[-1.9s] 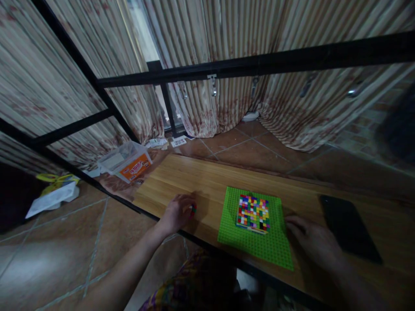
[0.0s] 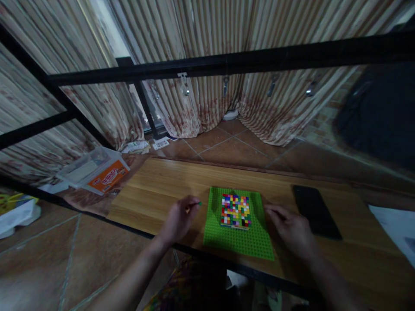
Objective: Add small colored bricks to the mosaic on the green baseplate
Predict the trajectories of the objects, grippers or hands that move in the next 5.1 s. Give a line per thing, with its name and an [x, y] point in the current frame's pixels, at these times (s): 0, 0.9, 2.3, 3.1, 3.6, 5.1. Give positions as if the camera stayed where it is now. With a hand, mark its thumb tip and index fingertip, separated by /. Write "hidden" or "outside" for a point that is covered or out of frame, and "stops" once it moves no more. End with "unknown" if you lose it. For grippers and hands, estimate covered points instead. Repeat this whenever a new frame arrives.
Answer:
left hand: [199, 206]/[201, 207] [202, 224]/[205, 231] [226, 200]/[229, 198] [179, 223]/[178, 209] [182, 212]/[186, 210] [204, 212]/[208, 211]
right hand: [269, 212]/[265, 211] [235, 213]/[232, 210] [229, 200]/[232, 196] [184, 212]/[182, 212] [224, 214]/[225, 213] [232, 201]/[235, 198]

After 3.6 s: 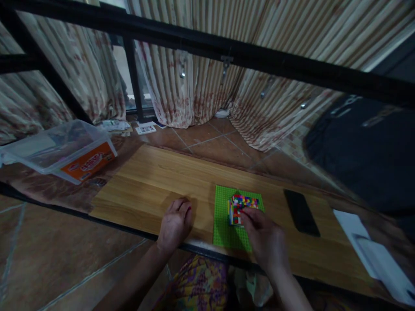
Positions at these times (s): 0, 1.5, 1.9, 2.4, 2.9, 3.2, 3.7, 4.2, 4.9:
small red brick: hidden hidden hidden [190, 213] hidden hidden hidden [192, 210] [219, 215]
small white brick: hidden hidden hidden [192, 217] [203, 212] stops
left hand: [190, 209]/[193, 207] [213, 210]/[216, 209] [210, 214]/[211, 208] [193, 221]/[195, 207] [195, 215]/[196, 217] [195, 213]/[196, 214] [195, 214]/[197, 212] [192, 214]/[195, 209] [218, 216]/[217, 205]
right hand: [242, 214]/[240, 212] [245, 201]/[246, 198] [223, 211]/[216, 206] [216, 209]/[213, 211] [246, 209]/[242, 207] [256, 205]/[250, 203] [246, 202]/[244, 201] [246, 199]/[246, 199] [230, 222]/[224, 213]

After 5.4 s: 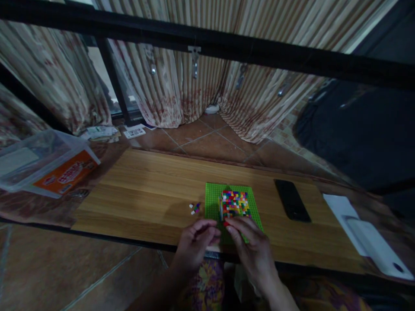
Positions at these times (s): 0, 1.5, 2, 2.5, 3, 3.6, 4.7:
small white brick: [193, 213] hidden hidden hidden hidden hidden [230, 223]
left hand: [215, 228]/[216, 225] [198, 205]/[200, 208] [195, 205]/[196, 208] [190, 202]/[193, 197] [228, 222]/[232, 225] [242, 221]/[242, 222] [235, 215]/[235, 219]
right hand: [230, 228]/[224, 222] [278, 198]/[282, 195] [277, 196]/[298, 198] [278, 194]/[302, 194] [250, 249]/[241, 234] [253, 233]/[251, 220] [242, 197]/[239, 197]

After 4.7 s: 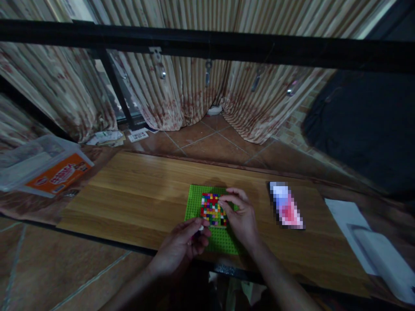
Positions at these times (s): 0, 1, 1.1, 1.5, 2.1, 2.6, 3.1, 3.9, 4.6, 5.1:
small white brick: hidden [200, 219] [202, 218] [212, 220] [227, 205] [224, 199] hidden hidden hidden hidden
small white brick: [201, 228] [188, 236] [189, 237] [200, 237] hidden hidden [191, 235] [201, 234] [192, 234] [187, 234]
small purple brick: hidden [198, 229] [199, 229] [210, 228] hidden hidden [205, 220] [216, 214] [225, 202] [224, 200]
small pink brick: hidden [194, 232] [195, 232] [207, 231] hidden hidden [200, 219] [212, 214] hidden hidden
left hand: [204, 220]/[207, 224] [204, 217]/[207, 214] [205, 216]/[209, 212] [216, 218]/[220, 214] [217, 238]/[220, 225] [213, 225]/[216, 228] [201, 212]/[212, 210] [212, 215]/[217, 209] [200, 207]/[204, 216] [196, 209]/[204, 214]
right hand: [222, 201]/[218, 201] [227, 204]/[223, 201] [226, 211]/[221, 206] [218, 222]/[211, 218] [231, 204]/[226, 203] [226, 202]/[222, 203] [226, 203]/[222, 204] [222, 218]/[217, 213] [228, 204]/[223, 203] [226, 204]/[221, 201]

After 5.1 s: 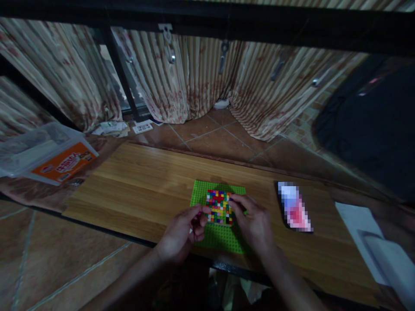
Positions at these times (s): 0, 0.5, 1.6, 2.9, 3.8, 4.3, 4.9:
small white brick: [191, 231] [190, 231] [205, 233] [199, 205] [206, 198] [207, 198] hidden
left hand: [201, 205]/[209, 211] [201, 208]/[208, 210] [220, 211]/[226, 211] [204, 208]/[201, 207] [205, 204]/[208, 201] [208, 202]/[208, 202] [208, 199]/[205, 197]
right hand: [232, 202]/[227, 199] [233, 198]/[233, 198] [236, 210]/[231, 207] [232, 200]/[232, 203] [234, 204]/[231, 205] [236, 205]/[232, 207] [233, 205]/[230, 199]

